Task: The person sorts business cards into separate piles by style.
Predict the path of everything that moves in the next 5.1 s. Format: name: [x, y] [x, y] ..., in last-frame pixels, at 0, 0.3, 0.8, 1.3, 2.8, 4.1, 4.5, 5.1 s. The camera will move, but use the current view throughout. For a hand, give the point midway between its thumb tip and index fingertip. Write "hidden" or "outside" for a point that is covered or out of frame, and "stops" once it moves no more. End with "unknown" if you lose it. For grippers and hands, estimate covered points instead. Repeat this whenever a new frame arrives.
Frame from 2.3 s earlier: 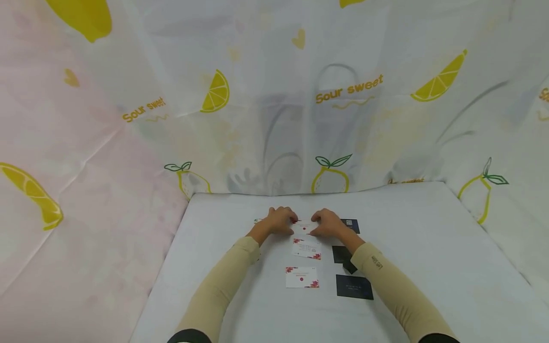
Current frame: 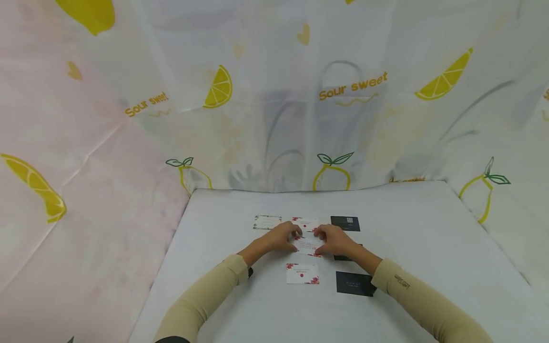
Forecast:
white business card with red flowers: [307, 246] [307, 245] [307, 246] [306, 246] [303, 239] [304, 223] stops
left hand: [295, 244] [295, 245] [295, 245] [294, 246] [291, 239] [292, 225] stops
right hand: [311, 246] [310, 247] [310, 247] [311, 239] [306, 242] [306, 226] stops

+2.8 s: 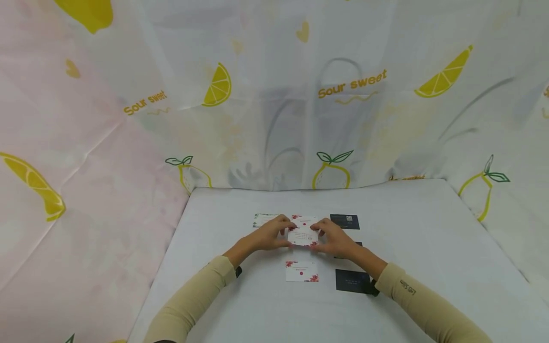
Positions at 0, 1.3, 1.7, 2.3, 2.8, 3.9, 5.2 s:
white business card with red flowers: [303, 237] [304, 222] stops
left hand: [291, 238] [292, 223] [293, 222] [294, 226] [293, 226] [293, 223] [291, 240]
right hand: [306, 240] [306, 224] [307, 222] [308, 225] [307, 226] [307, 223] [308, 242]

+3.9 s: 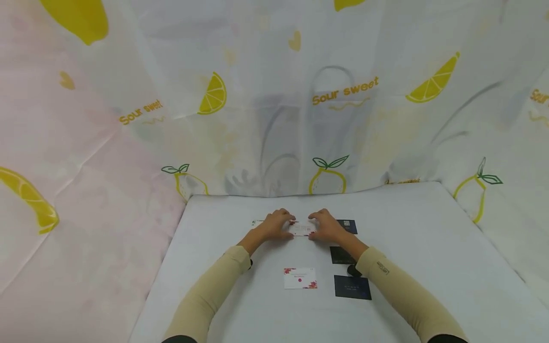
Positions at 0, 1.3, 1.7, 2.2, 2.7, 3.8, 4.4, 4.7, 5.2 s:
white business card with red flowers: [300, 278] [300, 278] [300, 278] [300, 278] [300, 278] [301, 262] [301, 257] [300, 253] [301, 249]
left hand: [290, 228] [289, 245] [288, 255] [287, 271] [287, 277] [291, 264] [288, 260] [288, 256] [289, 251]
right hand: [304, 228] [306, 247] [307, 252] [305, 266] [303, 277] [307, 258] [304, 255] stops

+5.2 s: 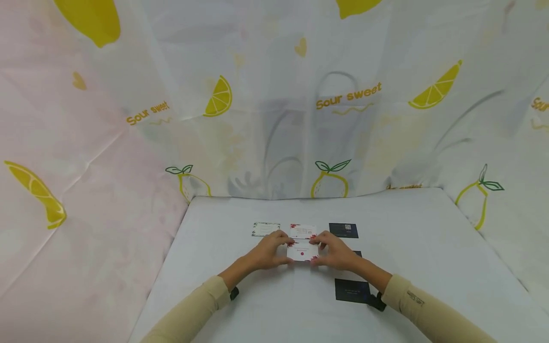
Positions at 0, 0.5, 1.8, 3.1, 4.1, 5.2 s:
white business card with red flowers: [303, 252] [302, 240] [303, 232] [300, 228] stops
left hand: [290, 253] [290, 241] [292, 234] [296, 232] [321, 229] [329, 233]
right hand: [305, 255] [304, 244] [305, 234] [314, 230] [346, 227] [344, 233]

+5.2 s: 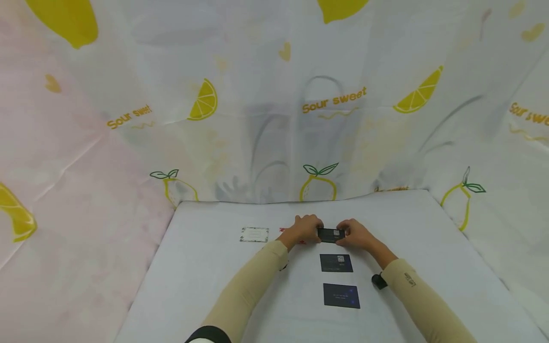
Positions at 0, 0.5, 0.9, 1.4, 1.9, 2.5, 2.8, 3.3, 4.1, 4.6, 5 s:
left hand: [317, 236] [317, 240] [317, 241] [317, 241] [317, 239] [317, 239] [318, 236] [324, 236] [326, 253] [324, 264] [323, 264]
right hand: [332, 236] [334, 240] [334, 240] [334, 240] [334, 238] [334, 239] [334, 238] [337, 240] [339, 255] [338, 263] [338, 265]

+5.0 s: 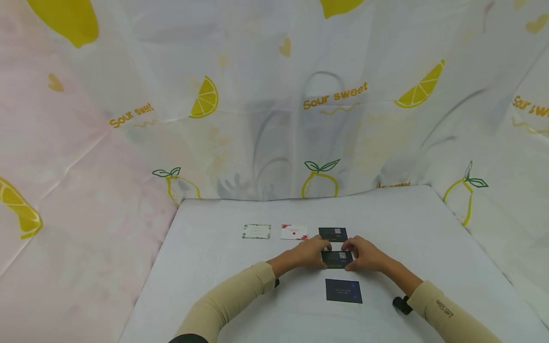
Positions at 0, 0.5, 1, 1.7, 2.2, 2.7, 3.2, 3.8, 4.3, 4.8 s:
dark business card with QR code: [337, 259] [338, 259] [338, 260] [335, 250] [333, 247] [333, 244] [334, 242] [334, 233] stops
left hand: [325, 260] [326, 260] [325, 260] [323, 250] [320, 248] [321, 245] [323, 242] [323, 234] [323, 231] [321, 236]
right hand: [340, 261] [340, 261] [340, 258] [339, 245] [336, 250] [336, 247] [337, 245] [337, 236] stops

